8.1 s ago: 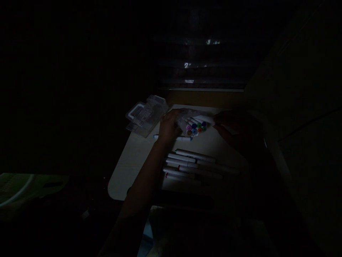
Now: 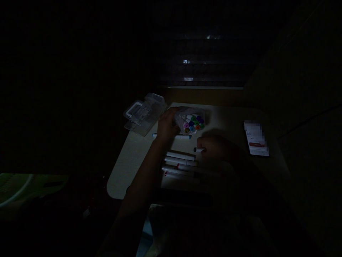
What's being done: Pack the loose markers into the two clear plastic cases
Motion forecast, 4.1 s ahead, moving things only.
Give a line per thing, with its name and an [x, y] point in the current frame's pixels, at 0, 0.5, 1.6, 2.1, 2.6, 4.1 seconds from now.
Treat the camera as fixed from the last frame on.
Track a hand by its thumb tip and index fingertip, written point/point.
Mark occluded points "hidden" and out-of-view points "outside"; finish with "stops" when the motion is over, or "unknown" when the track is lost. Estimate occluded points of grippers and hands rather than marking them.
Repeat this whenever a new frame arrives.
white marker with gray cap: [206, 151] [206, 137] [227, 128] [209, 124] [197, 123] hidden
right hand: [204, 152]/[200, 150] [209, 133]/[202, 123] [236, 131]/[233, 118] [224, 128]/[219, 121] [207, 131]/[202, 130] [213, 147]/[209, 145]

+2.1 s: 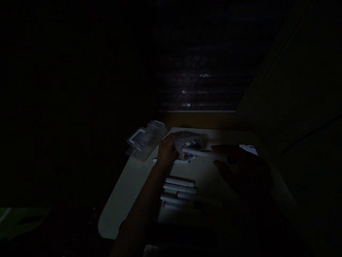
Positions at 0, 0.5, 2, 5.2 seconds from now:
white marker with gray cap: [205, 153] [194, 152] hidden hidden
right hand: [218, 158]/[213, 151] [204, 159]/[199, 158] [213, 173]/[208, 170] unknown

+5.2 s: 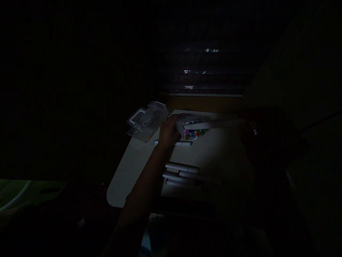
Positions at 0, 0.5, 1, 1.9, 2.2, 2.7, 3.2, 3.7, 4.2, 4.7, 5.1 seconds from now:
clear plastic marker case with yellow label: [191, 126] [191, 127] [191, 127] [190, 126] [188, 124] [188, 116] [190, 115] [194, 114] stops
clear case lid with white handle: [139, 119] [139, 119] [139, 119] [139, 119] [139, 119] [139, 119] [139, 119] [139, 119] [142, 120] [180, 93] [192, 95]
white marker with purple cap: [201, 125] [201, 125] [201, 125] [197, 119] [196, 117] [196, 106] [198, 99] [201, 97] [201, 97] hidden hidden
white marker with brownish cap: hidden [197, 133] [191, 130] [185, 126] hidden hidden hidden hidden hidden hidden hidden
left hand: [182, 131]/[181, 116] [181, 131]/[181, 117] [179, 131]/[181, 117] [182, 130]/[181, 117] [186, 131]/[181, 117] [187, 129]/[184, 119] [189, 127]/[187, 114] [179, 120]/[172, 102] [147, 129]/[135, 116] [181, 107]/[170, 84] [190, 109]/[185, 86]

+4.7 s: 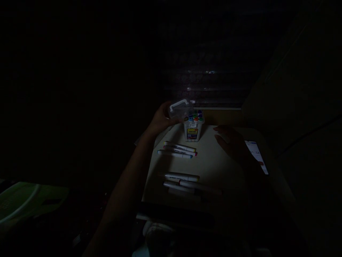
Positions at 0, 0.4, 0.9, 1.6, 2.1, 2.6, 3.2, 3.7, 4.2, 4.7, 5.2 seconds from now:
clear plastic marker case with yellow label: [193, 126] [193, 126] [193, 126] [195, 129] [199, 133] stops
clear case lid with white handle: [181, 109] [191, 111] [192, 114] [194, 116] [200, 118] stops
left hand: [182, 121]/[173, 102] [190, 122]/[186, 103] [193, 124]/[188, 104] [194, 126]/[188, 101] [200, 126]/[194, 102] [199, 129]/[195, 103] [201, 127]/[196, 103] [199, 129]/[195, 105] [195, 127]/[195, 107] [195, 122]/[196, 105] [198, 130]/[196, 104]
right hand: [216, 136]/[212, 130] [217, 136]/[214, 129] [218, 131]/[214, 126] [203, 127]/[201, 115] [201, 131]/[202, 116] [203, 130]/[203, 117] [202, 131]/[203, 118] [205, 130]/[203, 118] [206, 131]/[203, 118] [205, 130]/[204, 117] [208, 128]/[207, 112]

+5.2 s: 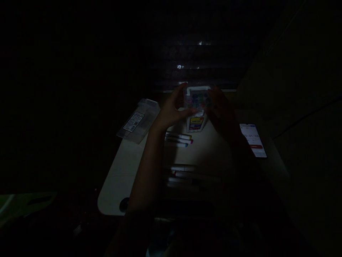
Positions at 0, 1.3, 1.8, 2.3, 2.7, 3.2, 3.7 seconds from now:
left hand: [194, 115]/[189, 81] [195, 114]/[190, 81] [196, 115]/[190, 83] [192, 104]/[189, 80] [192, 104]/[189, 80] unknown
right hand: [205, 111]/[204, 90] [205, 110]/[207, 92] [201, 117]/[208, 91] [201, 111]/[207, 92] [201, 109]/[207, 93] [201, 109]/[207, 93] [206, 109]/[213, 94]

